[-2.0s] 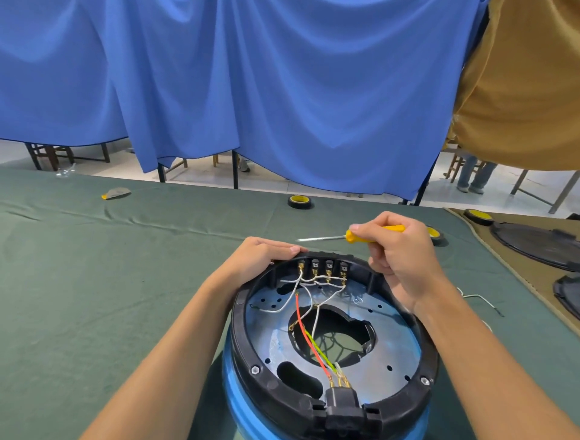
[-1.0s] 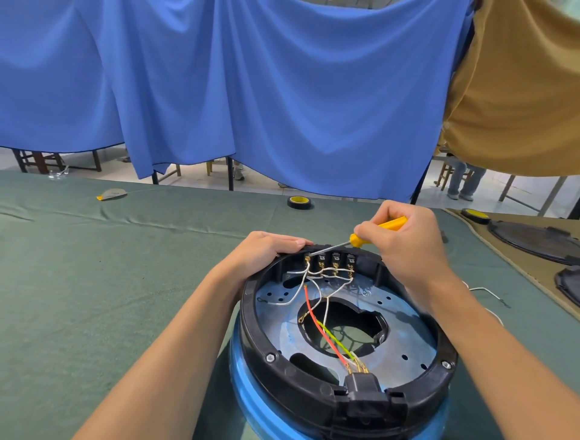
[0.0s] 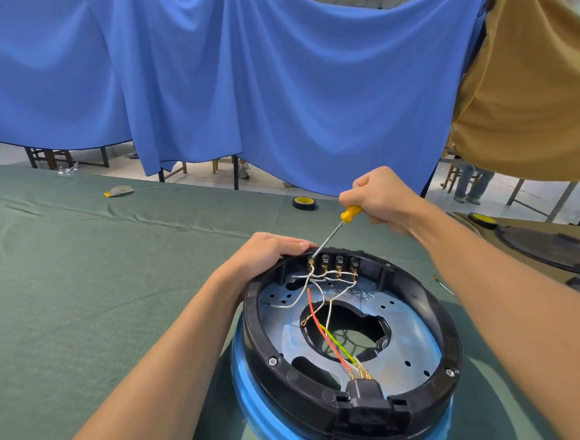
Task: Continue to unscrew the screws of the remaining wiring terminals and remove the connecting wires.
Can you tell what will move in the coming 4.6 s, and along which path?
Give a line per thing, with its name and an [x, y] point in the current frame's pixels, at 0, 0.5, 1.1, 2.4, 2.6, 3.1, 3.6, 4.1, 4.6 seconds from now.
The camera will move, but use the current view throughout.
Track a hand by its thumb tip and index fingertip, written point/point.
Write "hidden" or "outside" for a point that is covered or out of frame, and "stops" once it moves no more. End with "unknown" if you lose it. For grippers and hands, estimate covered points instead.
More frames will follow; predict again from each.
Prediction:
yellow-handled screwdriver: [347, 216] [356, 241] [348, 224] [356, 236] [359, 235] [350, 226] [360, 233] [368, 228] [367, 241]
right hand: [343, 204]/[370, 200] [351, 219]/[368, 244] [345, 217]/[363, 216] [359, 213]/[381, 234] [362, 215]/[384, 232] [350, 219]/[367, 220] [362, 215]/[387, 229] [373, 210]/[395, 227] [372, 219]/[387, 240]

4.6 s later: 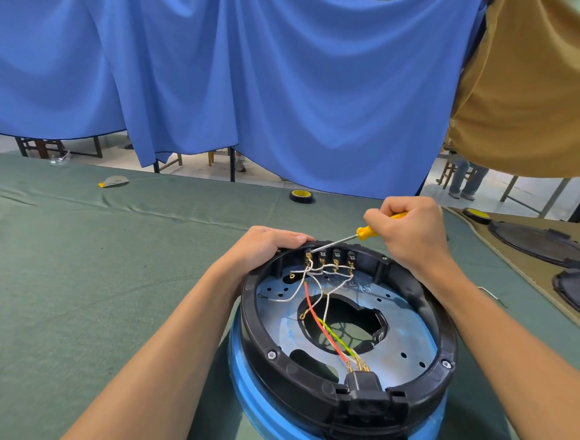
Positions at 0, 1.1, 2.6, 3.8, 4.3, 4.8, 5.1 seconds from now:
yellow-handled screwdriver: [363, 233] [358, 228] [399, 252] [415, 229] [443, 198] [446, 201] [465, 248]
blue and black electric cooker body: [345, 341] [344, 343] [342, 352] [335, 349] stops
short white wire: [306, 271] [306, 271] [280, 287] [304, 262] [382, 228] [415, 238] [441, 285]
left hand: [304, 240]/[317, 240] [303, 238]/[316, 239] [281, 275]/[293, 270] [311, 237]/[315, 242] [354, 207]/[359, 212] [357, 214]/[347, 206] [339, 259]/[329, 238]
right hand: [369, 212]/[383, 233] [359, 215]/[384, 227] [410, 246]/[400, 259] [423, 220]/[404, 234] [386, 212]/[393, 215] [402, 217]/[411, 226] [439, 272]/[451, 275]

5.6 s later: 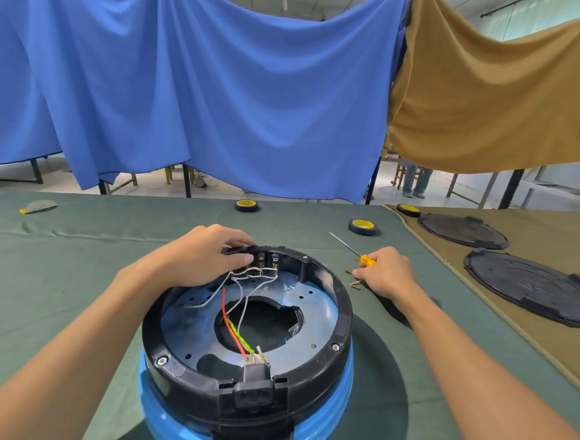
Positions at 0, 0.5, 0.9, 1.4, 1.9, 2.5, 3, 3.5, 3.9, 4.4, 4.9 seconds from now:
yellow-handled screwdriver: [364, 259] [340, 233] [309, 258] [309, 253] [308, 252] [309, 247] [300, 238] [306, 262] stops
blue and black electric cooker body: [247, 347] [254, 343] [259, 347] [259, 349] [257, 349] [259, 350] [257, 354] stops
left hand: [253, 255]/[260, 244] [237, 251]/[257, 245] [259, 252]/[268, 249] [258, 248]/[265, 247] [279, 243]/[249, 256] [281, 245]/[251, 256] [282, 245]/[248, 250] stops
right hand: [351, 269]/[360, 274] [330, 215]/[334, 246] [304, 251]/[314, 260] [304, 246]/[318, 256] [300, 246]/[314, 252] [304, 245]/[310, 251] [297, 234]/[293, 238] [308, 254]/[314, 258] [306, 258]/[312, 260] [303, 258]/[308, 262] [306, 250]/[306, 255]

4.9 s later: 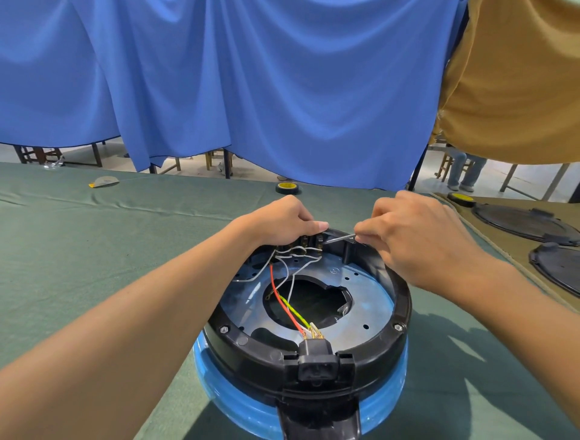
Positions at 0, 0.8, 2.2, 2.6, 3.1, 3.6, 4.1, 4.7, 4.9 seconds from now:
yellow-handled screwdriver: [353, 236] [349, 216] [364, 231] [352, 225] [340, 228] [334, 227] [332, 220] [337, 219] [333, 232]
blue and black electric cooker body: [304, 327] [303, 327] [305, 325] [303, 324] [311, 325] stops
left hand: [327, 223]/[292, 226] [327, 223]/[292, 223] [326, 221]/[294, 230] [302, 218]/[308, 219] [285, 230]/[301, 228] stops
right hand: [357, 227]/[355, 233] [347, 212]/[341, 216] [359, 225]/[356, 229] [341, 220]/[352, 232] [335, 223]/[331, 227] [333, 214]/[327, 220] [343, 209]/[337, 216] [336, 212]/[326, 220] [328, 224]/[325, 230]

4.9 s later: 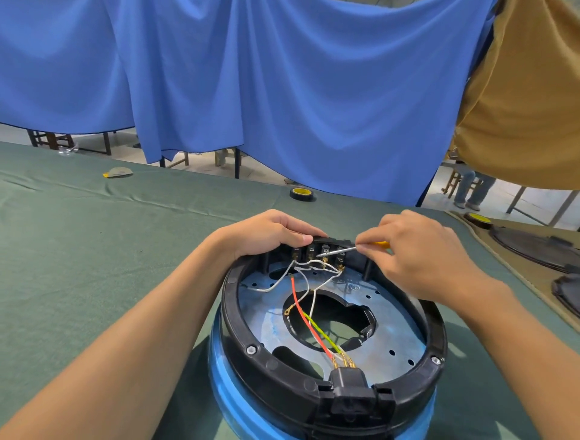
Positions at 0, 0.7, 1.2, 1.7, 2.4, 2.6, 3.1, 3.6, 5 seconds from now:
yellow-handled screwdriver: [358, 247] [362, 252] [361, 251] [356, 230] [363, 236] [365, 251] [365, 256] [352, 268] [350, 245]
right hand: [354, 239]/[349, 244] [371, 244]/[368, 257] [371, 244]/[365, 255] [356, 225]/[348, 232] [364, 232]/[356, 247] [376, 246]/[366, 255] [373, 248]/[366, 258] [370, 266]/[369, 269] [360, 236]/[359, 245]

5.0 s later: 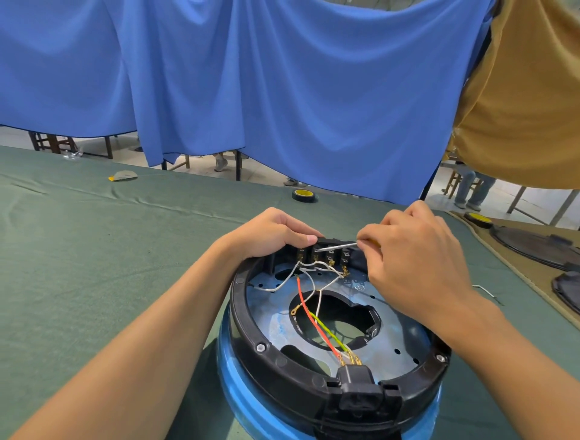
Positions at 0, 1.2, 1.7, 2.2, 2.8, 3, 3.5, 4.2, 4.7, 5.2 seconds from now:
yellow-handled screwdriver: [353, 244] [340, 229] [342, 229] [349, 239] [341, 230] [351, 239] [358, 258] [333, 247] [328, 244] [330, 230]
right hand: [364, 235]/[362, 244] [350, 215]/[347, 229] [341, 223]/[335, 231] [352, 233]/[340, 242] [340, 224]/[337, 235] [348, 234]/[348, 247] [360, 244]/[352, 253] [338, 230]/[331, 235] [344, 237]/[337, 244] [334, 227]/[324, 238]

